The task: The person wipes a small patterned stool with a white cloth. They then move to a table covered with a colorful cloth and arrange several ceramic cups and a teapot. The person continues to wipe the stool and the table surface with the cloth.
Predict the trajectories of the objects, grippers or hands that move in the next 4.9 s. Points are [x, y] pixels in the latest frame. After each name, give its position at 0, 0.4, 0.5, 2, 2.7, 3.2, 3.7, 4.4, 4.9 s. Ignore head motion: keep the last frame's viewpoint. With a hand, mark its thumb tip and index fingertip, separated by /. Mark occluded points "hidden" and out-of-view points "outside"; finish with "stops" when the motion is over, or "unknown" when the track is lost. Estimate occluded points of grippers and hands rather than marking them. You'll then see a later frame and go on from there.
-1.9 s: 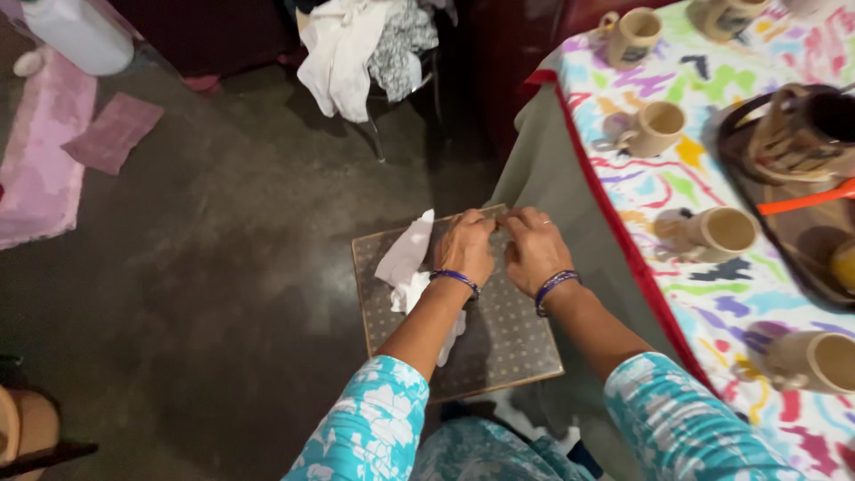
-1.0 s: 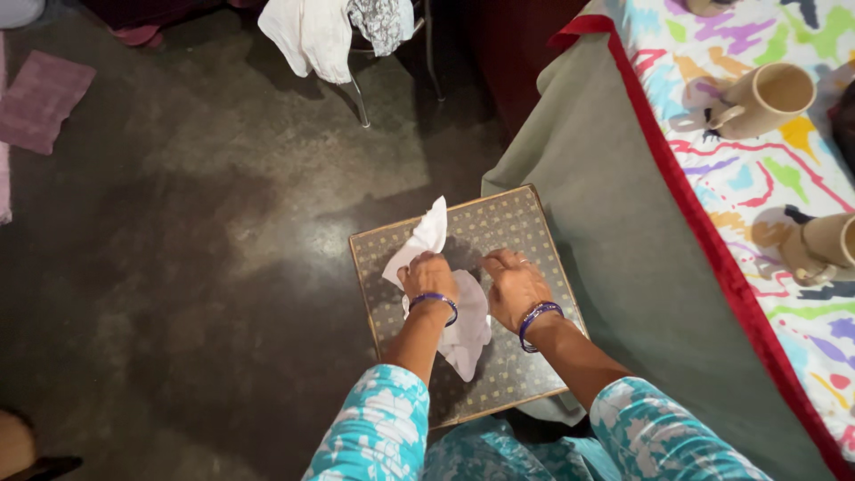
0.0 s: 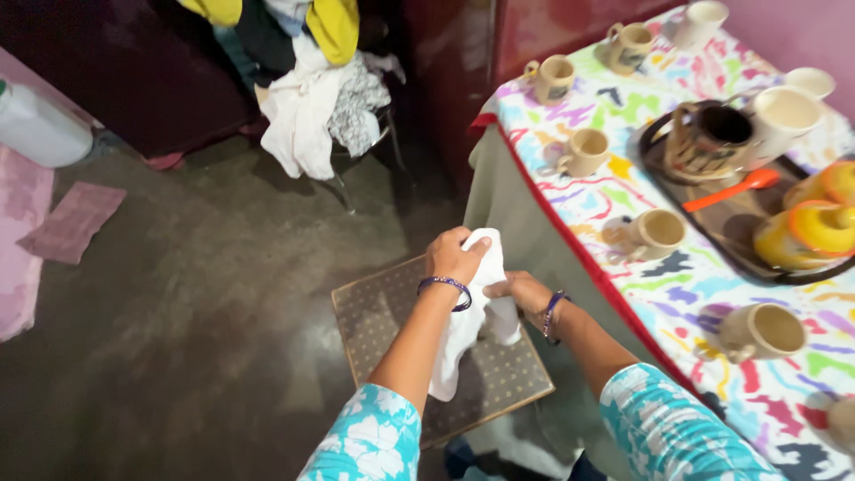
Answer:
white wiping cloth: [470, 305] [604, 305] [689, 303] [740, 263] [755, 274] [758, 276] [728, 280] [740, 290] [756, 283]
left hand: [486, 241]/[471, 242] [596, 163]/[590, 180] [678, 140]/[657, 146] [778, 212]/[801, 197] [781, 226]/[818, 205] [791, 227]/[829, 201] [755, 228]/[760, 213] [781, 229]/[801, 208] [796, 219]/[842, 204]
right hand: [485, 290]/[479, 288] [577, 254]/[554, 253] [648, 227]/[616, 235] [827, 245]/[834, 210] [832, 243]/[842, 210] [831, 246]/[841, 209] [814, 244]/[829, 200] [830, 251]/[836, 208] [805, 256]/[843, 215]

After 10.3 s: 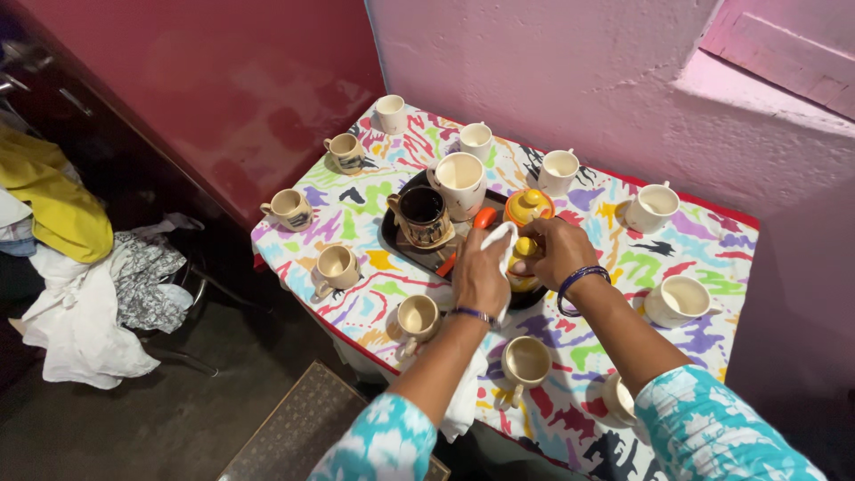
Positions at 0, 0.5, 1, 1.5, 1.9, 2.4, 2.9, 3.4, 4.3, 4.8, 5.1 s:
white wiping cloth: [474, 347] [472, 350] [478, 339] [475, 315] [486, 303] [487, 301] [479, 309] [480, 305] [488, 304] [483, 281] [512, 267]
left hand: [503, 263]/[514, 234] [515, 247]/[521, 229] [510, 236]/[502, 224] [506, 202]/[511, 186] [507, 196]/[521, 180] [509, 195]/[521, 180] [501, 211]/[504, 197] [501, 203]/[504, 189] [513, 203]/[520, 185] [512, 176]/[503, 161] [534, 181]/[541, 167]
right hand: [518, 270]/[525, 232] [526, 268]/[527, 240] [523, 267]/[530, 229] [550, 210]/[539, 179] [539, 204]/[536, 183] [538, 204]/[537, 181] [528, 204]/[539, 186] [540, 195]/[524, 174] [537, 210]/[546, 182] [542, 152]/[541, 168] [554, 183]/[555, 181]

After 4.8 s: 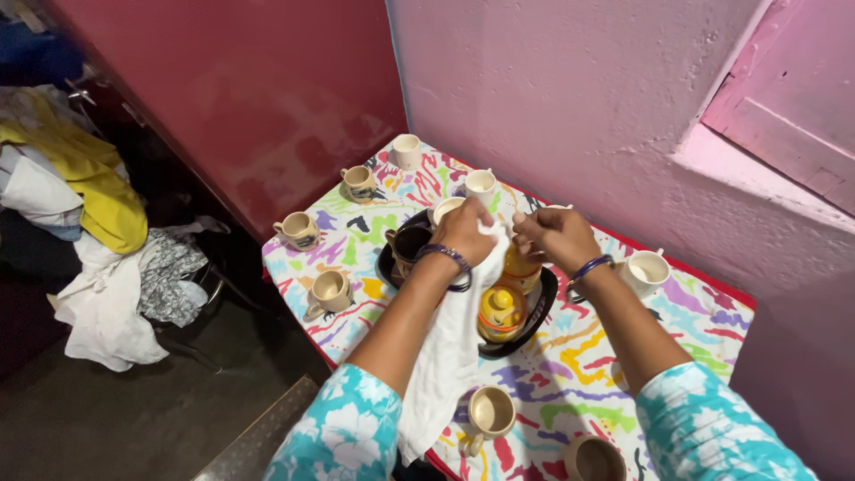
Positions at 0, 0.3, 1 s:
white wiping cloth: [450, 334] [481, 325] [502, 318]
left hand: [491, 237]/[485, 221] [510, 246]/[519, 233] [516, 254]/[521, 241]
right hand: [518, 220]/[519, 234] [531, 249]/[535, 246] [535, 267]/[536, 257]

